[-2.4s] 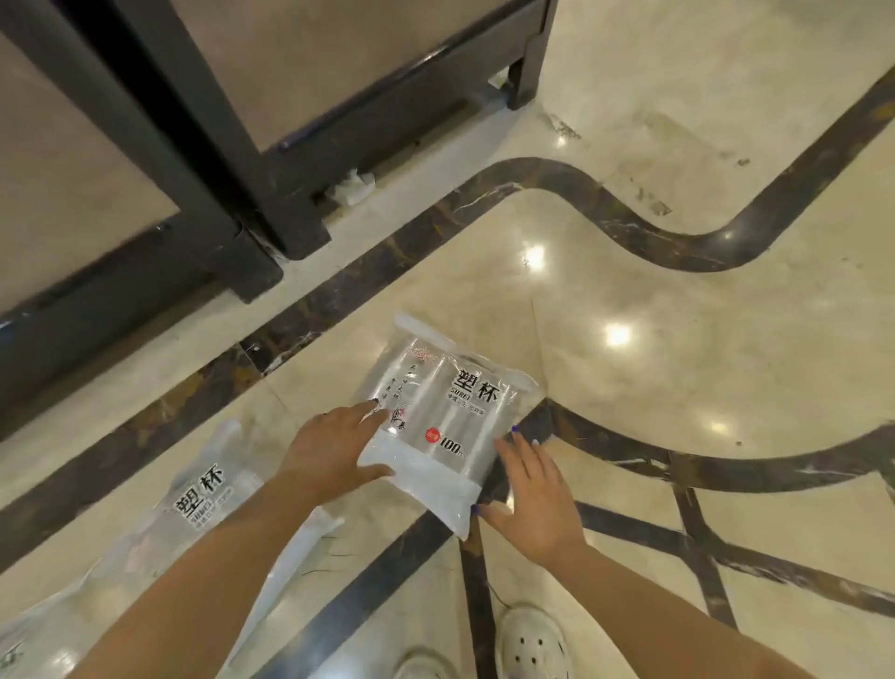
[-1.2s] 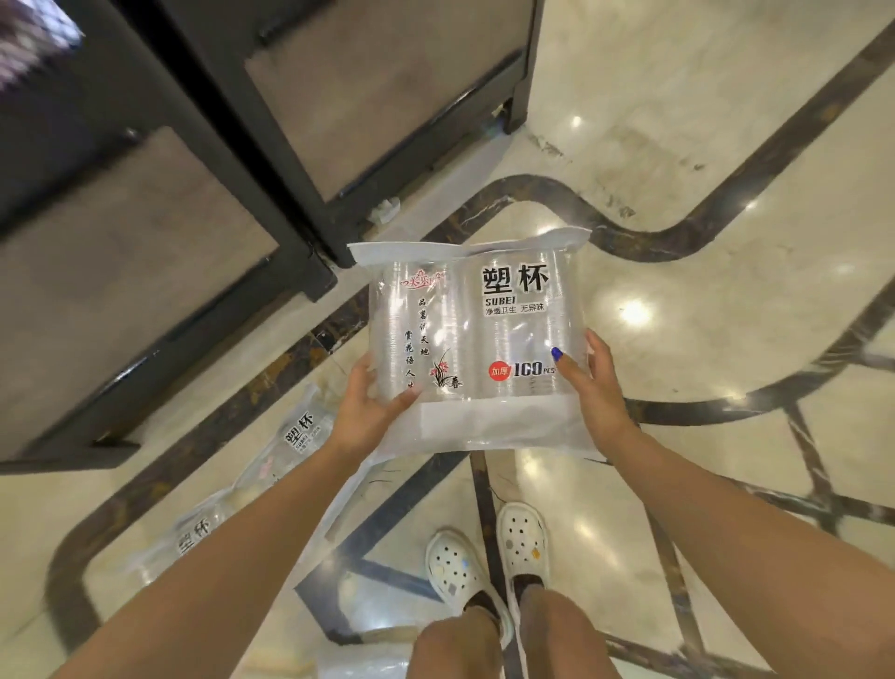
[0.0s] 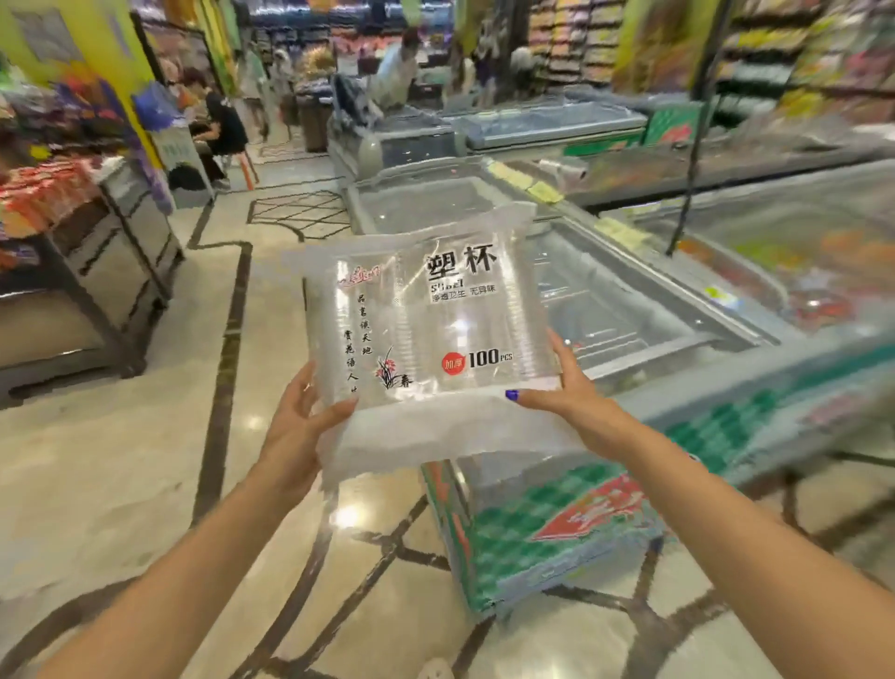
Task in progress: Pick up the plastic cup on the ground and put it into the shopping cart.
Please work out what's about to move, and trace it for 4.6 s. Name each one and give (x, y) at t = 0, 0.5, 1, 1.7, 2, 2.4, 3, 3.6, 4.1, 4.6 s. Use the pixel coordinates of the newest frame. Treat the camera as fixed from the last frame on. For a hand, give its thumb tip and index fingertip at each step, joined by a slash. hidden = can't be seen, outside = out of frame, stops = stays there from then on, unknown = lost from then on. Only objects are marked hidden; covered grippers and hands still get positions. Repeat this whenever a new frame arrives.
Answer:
clear pack of plastic cups: (427, 343) (784, 314) outside outside outside outside outside outside outside hidden
left hand: (359, 407)/(325, 362) (697, 356)/(665, 304) outside outside outside outside outside outside outside unknown
right hand: (509, 395)/(536, 324) (835, 389)/outside outside outside outside outside outside outside outside unknown

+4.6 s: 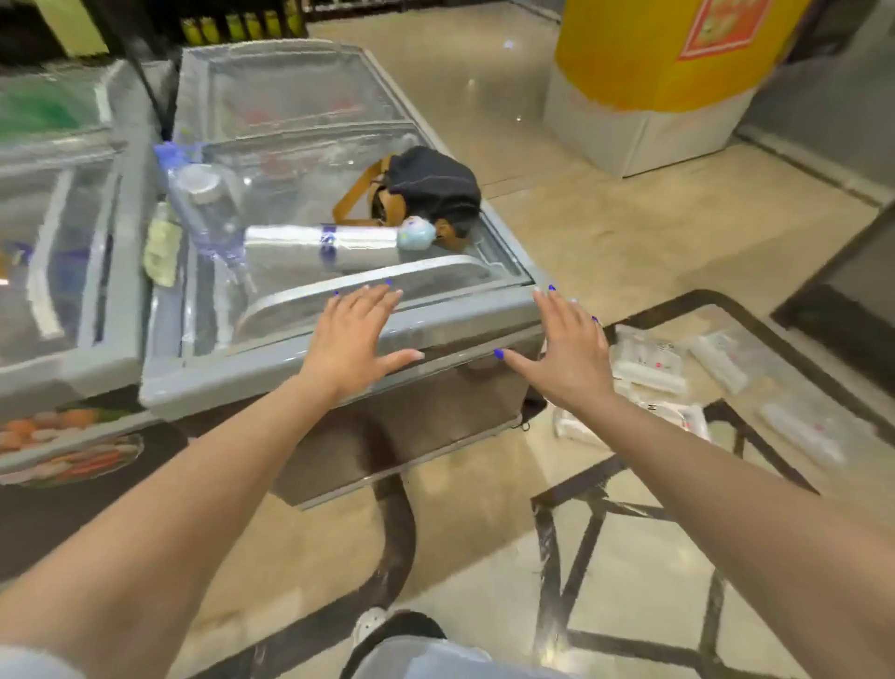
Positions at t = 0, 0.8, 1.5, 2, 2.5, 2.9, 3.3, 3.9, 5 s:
clear pack of plastic cups: (579, 426) (579, 426) (579, 426) (579, 426) (579, 426) (584, 424) (582, 425) (610, 366) (586, 135)
left hand: (424, 351)/(398, 292) (686, 245)/(689, 193) (742, 243)/(725, 205) (688, 283)/(673, 254) (610, 380)/(604, 361) (589, 407)/(561, 400) (583, 415)/(571, 413) (616, 343)/(590, 349) (704, 138)/(593, 128)
right hand: (502, 346)/(539, 286) (773, 288)/(831, 262) (814, 262)/(839, 236) (751, 302)/(763, 281) (648, 391)/(655, 374) (618, 421)/(634, 414) (612, 414)/(626, 418) (657, 362)/(675, 348) (738, 137)/(679, 136)

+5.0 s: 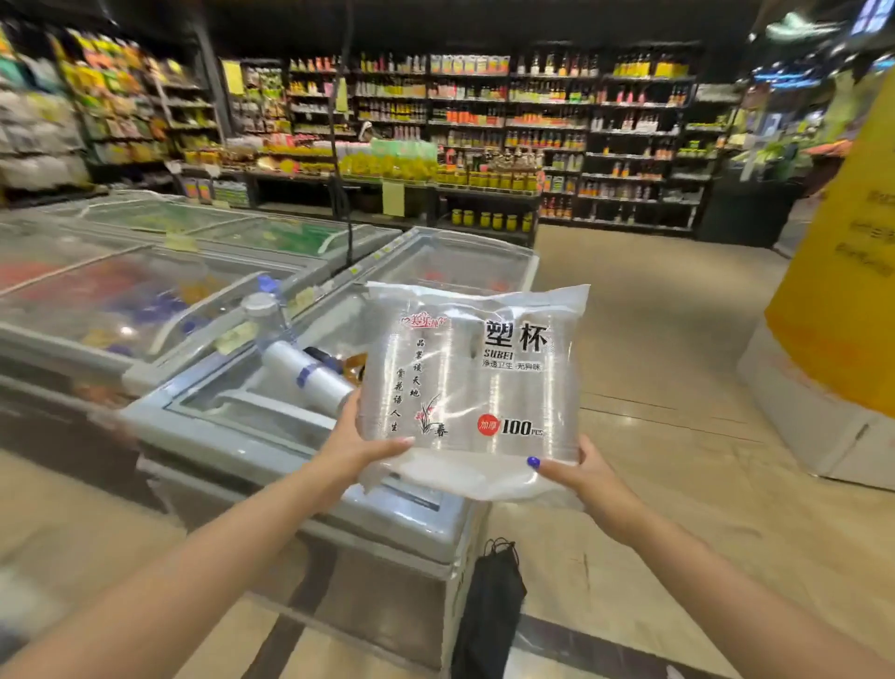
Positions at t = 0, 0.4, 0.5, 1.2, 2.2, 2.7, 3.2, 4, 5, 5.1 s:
clear pack of plastic cups: (473, 389) outside outside outside outside outside outside outside hidden hidden
left hand: (419, 444)/(377, 382) outside outside outside outside outside outside outside (372, 590)/(428, 529) (426, 588)/(485, 533)
right hand: (531, 471)/(544, 438) (132, 482)/(180, 433) (16, 511)/(53, 457) outside outside outside outside outside outside outside

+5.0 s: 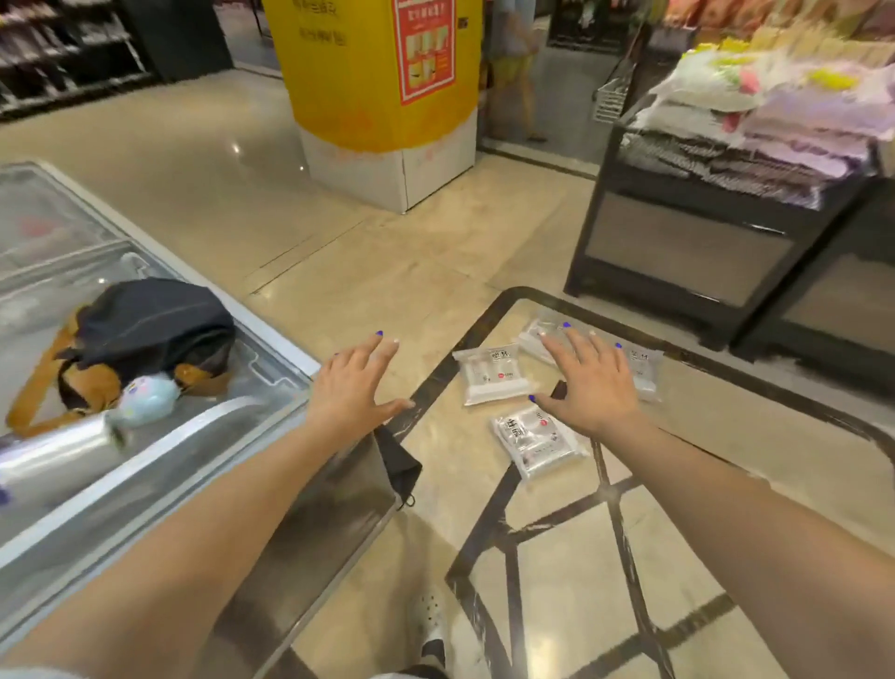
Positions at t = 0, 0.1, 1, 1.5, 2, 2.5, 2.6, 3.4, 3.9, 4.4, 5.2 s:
clear pack of plastic cups: (537, 438) (537, 438) (537, 438) (537, 438) (538, 433) (541, 443) (547, 432) (662, 244) (771, 153) outside hidden
left hand: (415, 398)/(396, 335) (433, 359)/(420, 300) (591, 238)/(601, 203) (573, 302)/(570, 291) (533, 404)/(536, 389) (522, 418)/(511, 409) (523, 412)/(516, 399) (612, 230)/(605, 215) (690, 147)/(693, 131) outside unknown
right hand: (531, 390)/(546, 329) (547, 361)/(568, 306) (663, 280)/(700, 251) (615, 353)/(643, 340) (550, 432)/(578, 432) (542, 449)/(561, 459) (548, 442)/(568, 447) (673, 265)/(718, 272) (774, 173)/(844, 187) outside unknown

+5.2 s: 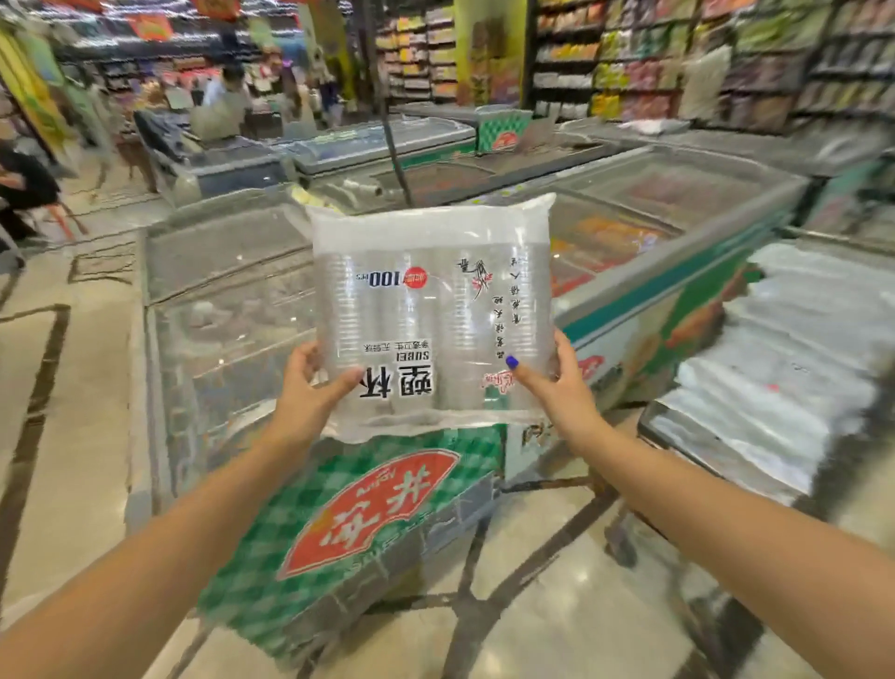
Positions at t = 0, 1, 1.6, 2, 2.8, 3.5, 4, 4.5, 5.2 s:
clear pack of plastic cups: (434, 319) (773, 286) (793, 334) (793, 334) (790, 320) hidden hidden hidden hidden
left hand: (359, 369)/(327, 341) (707, 296)/(694, 284) (739, 337)/(718, 337) (739, 337)/(718, 338) (683, 237)/(656, 232) (343, 375)/(274, 356) unknown
right hand: (506, 361)/(535, 323) (809, 323)/(870, 345) (840, 373)/(873, 387) (828, 374)/(845, 378) (719, 268)/(739, 242) (389, 347)/(362, 293) outside outside unknown

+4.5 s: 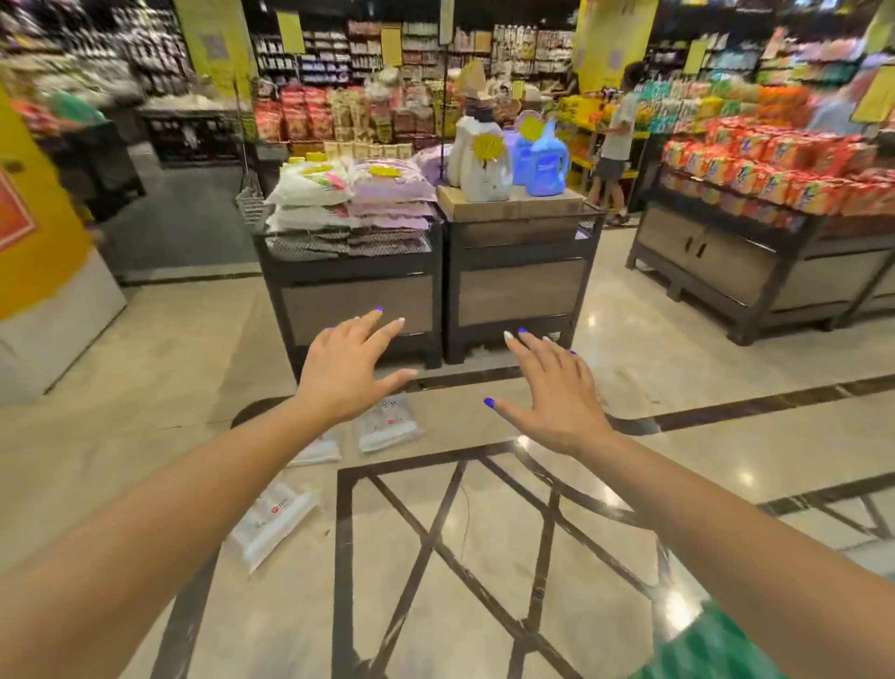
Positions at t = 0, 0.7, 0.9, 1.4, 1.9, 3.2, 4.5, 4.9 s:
clear pack of plastic cups: (385, 420) (385, 420) (385, 420) (385, 420) (385, 420) (385, 421) (294, 267) (225, 280)
left hand: (414, 367)/(397, 317) (414, 324)/(401, 295) (404, 304)/(393, 280) (394, 263)/(383, 250) (382, 275)/(368, 266) (373, 425)/(353, 432) (279, 281)/(239, 284) (229, 294)/(174, 319)
right hand: (490, 392)/(510, 329) (462, 331)/(468, 295) (445, 305)/(452, 275) (427, 271)/(434, 251) (412, 277)/(413, 262) (407, 428)/(410, 419) (327, 266)/(329, 263) (273, 275)/(255, 269)

